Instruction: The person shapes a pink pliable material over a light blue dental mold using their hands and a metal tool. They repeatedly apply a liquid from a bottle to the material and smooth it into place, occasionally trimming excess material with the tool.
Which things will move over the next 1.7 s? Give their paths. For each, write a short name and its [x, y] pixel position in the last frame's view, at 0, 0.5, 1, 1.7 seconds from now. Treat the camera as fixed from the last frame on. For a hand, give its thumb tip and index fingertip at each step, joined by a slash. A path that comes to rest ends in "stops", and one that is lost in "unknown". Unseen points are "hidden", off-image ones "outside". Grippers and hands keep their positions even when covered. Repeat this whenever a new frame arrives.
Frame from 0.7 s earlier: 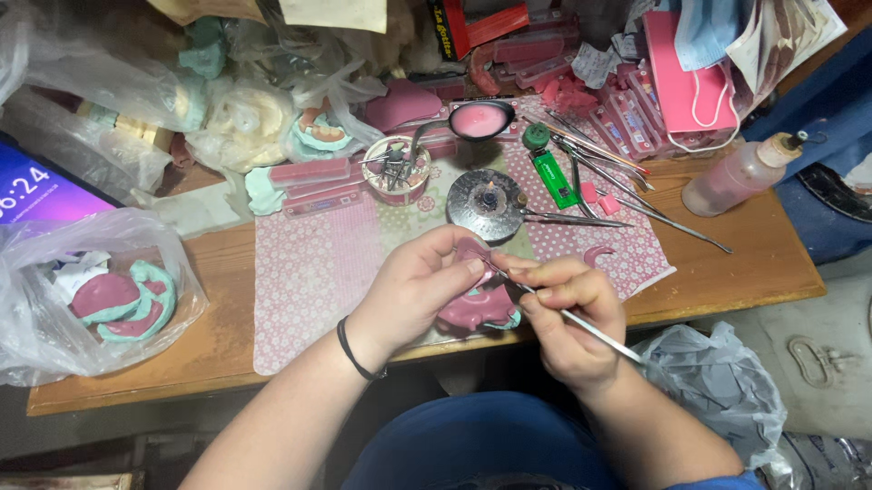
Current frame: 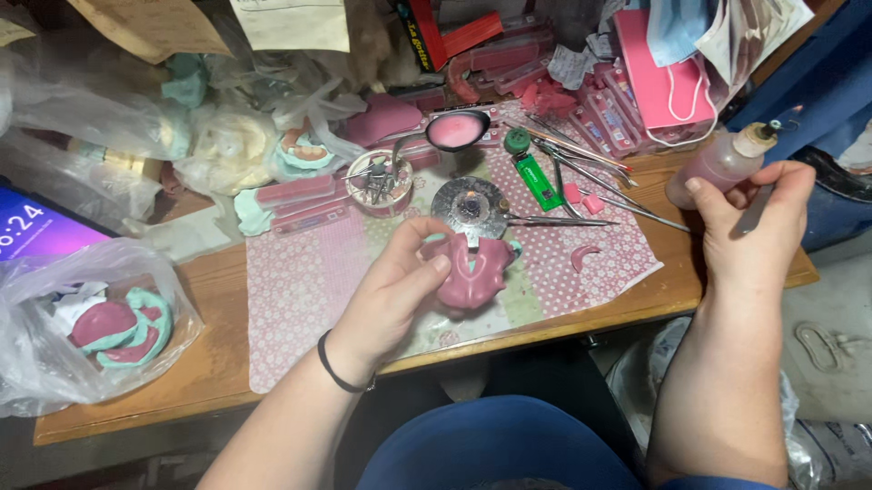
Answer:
light blue dental mold covered in pink wax: [471, 269] [456, 233] stops
flat-handled metal carving tool: [756, 207] [605, 312] [567, 317] [579, 316]
plastic torch bottle with pink liquid: [719, 166] [545, 275] [504, 285] [517, 278]
left hand: [447, 260]/[453, 234] [444, 254]/[447, 210] [451, 268]/[444, 202] [445, 264]/[439, 207]
right hand: [694, 183]/[758, 182] [529, 305]/[586, 283] [499, 313]/[550, 295] [514, 303]/[563, 293]

